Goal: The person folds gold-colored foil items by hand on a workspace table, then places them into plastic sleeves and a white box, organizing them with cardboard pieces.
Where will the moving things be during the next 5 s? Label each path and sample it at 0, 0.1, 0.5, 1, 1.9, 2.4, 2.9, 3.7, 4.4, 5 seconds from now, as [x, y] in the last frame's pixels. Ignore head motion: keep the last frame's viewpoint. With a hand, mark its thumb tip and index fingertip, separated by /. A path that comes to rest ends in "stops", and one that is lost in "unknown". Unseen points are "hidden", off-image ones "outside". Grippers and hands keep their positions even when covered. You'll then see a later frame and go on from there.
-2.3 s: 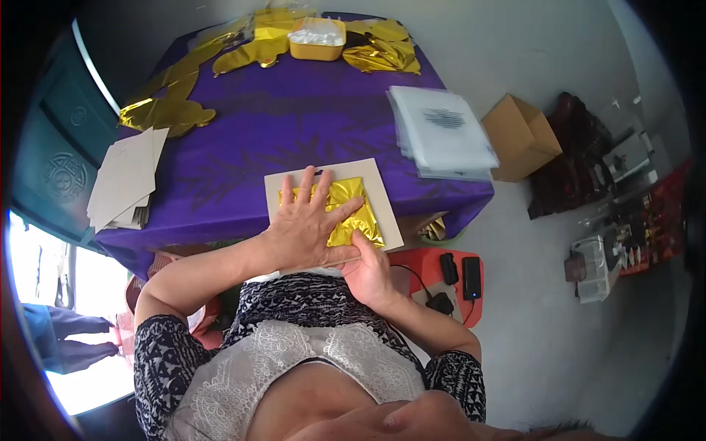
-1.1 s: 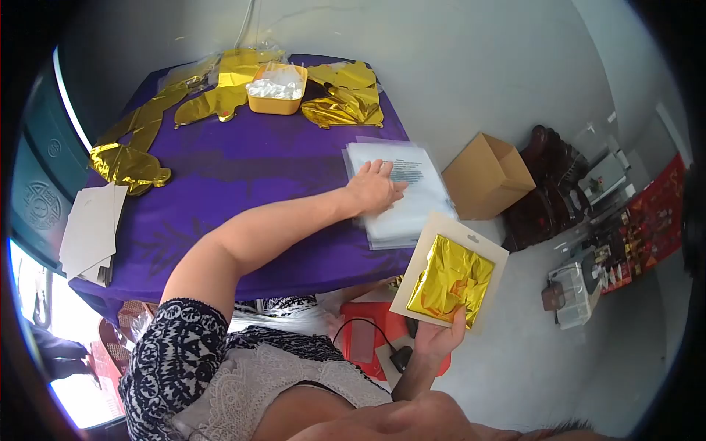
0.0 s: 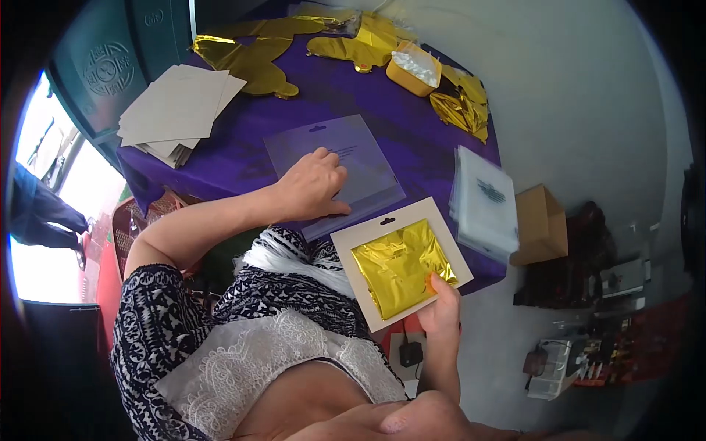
cardboard card with folded gold foil: [400, 265] [401, 265] [419, 262] [383, 259] [370, 246] [358, 239] [333, 278] [332, 285] [391, 196] [403, 131]
clear plastic sleeve: [334, 173] [334, 173] [334, 170] [331, 176] [356, 190] [365, 186] [352, 231] [340, 263] [395, 189] [404, 131]
left hand: [341, 208]/[330, 190] [342, 207]/[330, 190] [344, 194]/[334, 190] [349, 203]/[342, 201] [352, 238]/[350, 225] [319, 216]/[328, 208] [302, 258]/[312, 248] [290, 297]/[299, 289] [322, 222]/[336, 215] [356, 137]/[364, 132]
right hand: [434, 276]/[426, 253] [433, 276]/[426, 253] [452, 276]/[446, 252] [413, 270]/[405, 249] [393, 266]/[387, 243] [379, 269]/[363, 248] [409, 270]/[386, 259] [366, 297]/[360, 283] [416, 238]/[401, 229] [435, 162]/[422, 158]

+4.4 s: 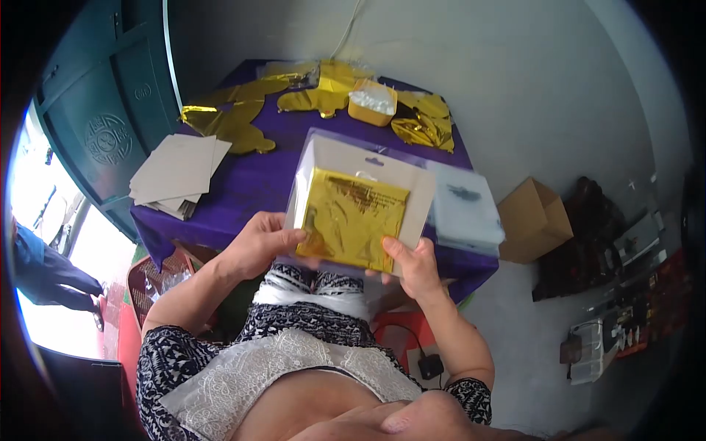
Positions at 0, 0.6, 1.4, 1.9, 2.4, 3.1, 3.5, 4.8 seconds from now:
cardboard card with folded gold foil: [357, 209] [360, 157] [343, 188] [341, 185] [343, 182] [344, 181] [342, 184] [348, 180]
clear plastic sleeve: [359, 203] [360, 157] [343, 186] [341, 185] [343, 182] [344, 181] [343, 184] [348, 185]
left hand: [305, 238]/[317, 234] [322, 170]/[330, 166] [337, 242]/[351, 202] [341, 230]/[350, 193] [348, 224]/[350, 191] [344, 214]/[353, 186] [343, 220]/[353, 189] [347, 193]/[351, 171]
right hand: [387, 239]/[375, 237] [391, 175]/[384, 177] [374, 201]/[371, 200] [400, 208]/[397, 193] [349, 264]/[355, 230] [348, 262]/[355, 229] [345, 267]/[353, 235] [349, 260]/[356, 230]

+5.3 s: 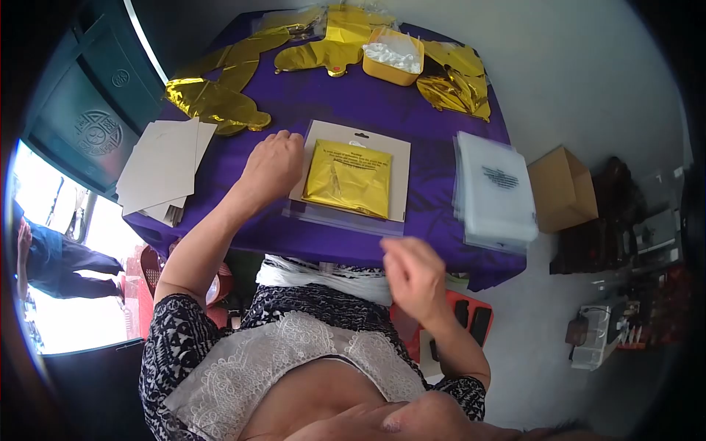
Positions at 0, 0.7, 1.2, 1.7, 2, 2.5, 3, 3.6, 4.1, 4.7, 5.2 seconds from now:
thin translucent straw: hidden hidden hidden hidden hidden hidden hidden [416, 91] [411, 238] [402, 223] [393, 206]
left hand: [295, 152]/[295, 145] [306, 144]/[301, 153] [307, 110]/[293, 115] [317, 138]/[309, 131] [320, 142]/[307, 136] [320, 147]/[310, 138] [315, 146]/[304, 139] [335, 173]/[334, 156] [364, 214]/[363, 191] [366, 218]/[363, 194] [361, 226]/[359, 200]
right hand: [386, 258]/[389, 242] [408, 191]/[404, 194] [409, 143]/[412, 144] [411, 47]/[412, 49] [393, 34]/[389, 35] [388, 29]/[398, 34] [386, 30]/[399, 36] [433, 109]/[439, 114] [422, 259]/[433, 262] [407, 239]/[419, 243] [398, 216]/[412, 206]

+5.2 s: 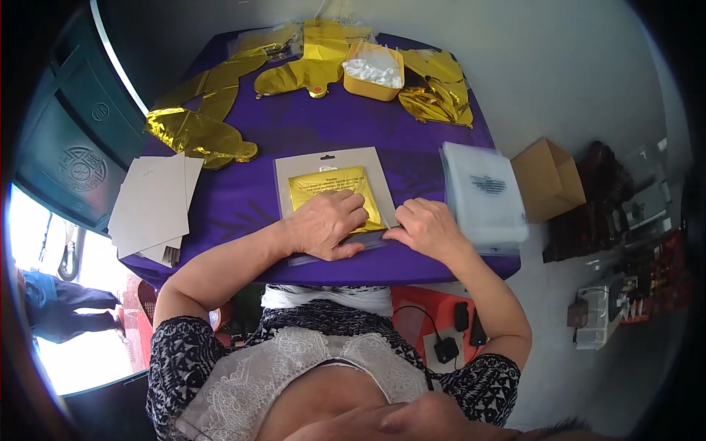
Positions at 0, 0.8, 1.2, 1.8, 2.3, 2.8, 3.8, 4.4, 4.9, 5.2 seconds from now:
cardboard card with folded gold foil: [334, 195] [333, 195] [332, 194] [324, 198] [331, 132] [334, 135] [293, 214] [290, 207] stops
clear plastic sleeve: [334, 200] [333, 199] [332, 199] [326, 202] [333, 136] [335, 139] [295, 218] [292, 211] stops
thin translucent straw: [386, 224] [387, 226] hidden hidden hidden [372, 191] [372, 197] [374, 192] [380, 196] [349, 252]
left hand: [357, 247]/[353, 223] [354, 247]/[359, 220] [356, 247]/[351, 224] [274, 166]/[266, 165] [277, 116]/[280, 103] [287, 122]/[290, 119] [291, 238]/[279, 196] [322, 240]/[312, 194] [325, 236]/[312, 197] [329, 237]/[311, 195]
right hand: [392, 233]/[405, 222] [393, 228]/[405, 222] [396, 219]/[408, 221] [381, 190]/[382, 196] [397, 128]/[386, 131] [397, 115]/[393, 102] [381, 190]/[383, 185] [387, 198]/[392, 198] [393, 217]/[394, 212] [366, 254]/[365, 249]

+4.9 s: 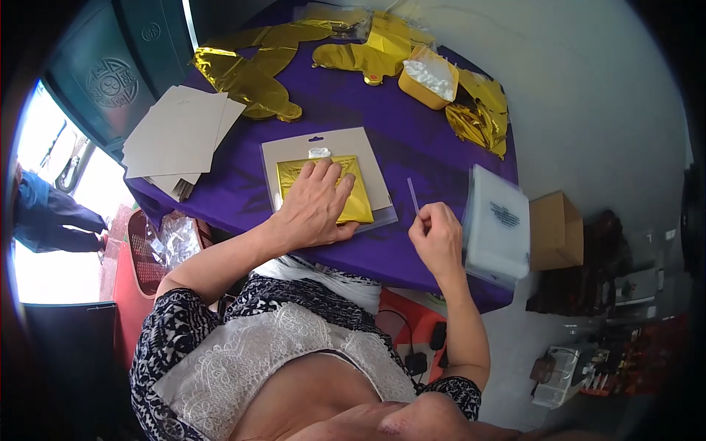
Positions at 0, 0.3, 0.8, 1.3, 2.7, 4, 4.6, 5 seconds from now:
cardboard card with folded gold foil: [324, 182] [323, 180] [324, 179] [324, 178] [326, 197] stops
clear plastic sleeve: [325, 186] [324, 184] [325, 185] [325, 183] [326, 202] stops
thin translucent straw: [414, 198] [371, 244] [370, 245] [390, 223] [380, 238] [380, 237] [380, 244] [398, 255]
left hand: [350, 222]/[351, 178] [354, 223]/[350, 177] [353, 214]/[347, 174] [350, 218]/[346, 178] [348, 243]/[347, 201] [352, 245]/[348, 204] stops
right hand: [420, 223]/[423, 218] [386, 251]/[389, 245] [384, 253]/[388, 248] [397, 235]/[400, 226] [388, 254]/[393, 253] [382, 257]/[386, 242] [382, 252]/[389, 251] [408, 268]/[415, 270]

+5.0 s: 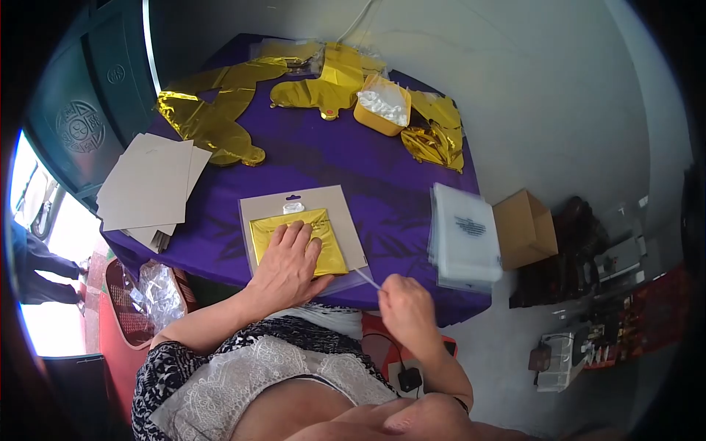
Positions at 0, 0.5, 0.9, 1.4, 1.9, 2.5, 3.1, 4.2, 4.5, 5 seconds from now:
cardboard card with folded gold foil: [300, 235] [300, 236] [303, 257] [295, 261] [282, 283] [281, 284] [295, 204] [317, 213] [313, 194] [326, 211]
clear plastic sleeve: [301, 240] [302, 242] [302, 262] [294, 266] [277, 287] [276, 286] [289, 209] [319, 218] [317, 199] [328, 215]
thin translucent straw: [371, 281] [361, 294] [353, 305] hidden hidden [355, 286] [392, 227] [405, 204] [407, 204] hidden
left hand: [329, 278]/[316, 243] [325, 276]/[318, 242] [305, 307]/[315, 268] [236, 304]/[248, 320] [250, 297]/[265, 295] [249, 306]/[258, 293] [261, 227]/[272, 217] [286, 220]/[295, 210] [286, 217]/[292, 200] [296, 239]/[305, 221]
right hand: [382, 292]/[389, 293] [516, 249]/[520, 239] [359, 294]/[360, 288] [329, 312]/[330, 307] [304, 338]/[304, 335] [364, 303]/[356, 297] [396, 233]/[395, 227] [428, 217]/[424, 206] [388, 257]/[378, 248] [379, 253]/[368, 250]

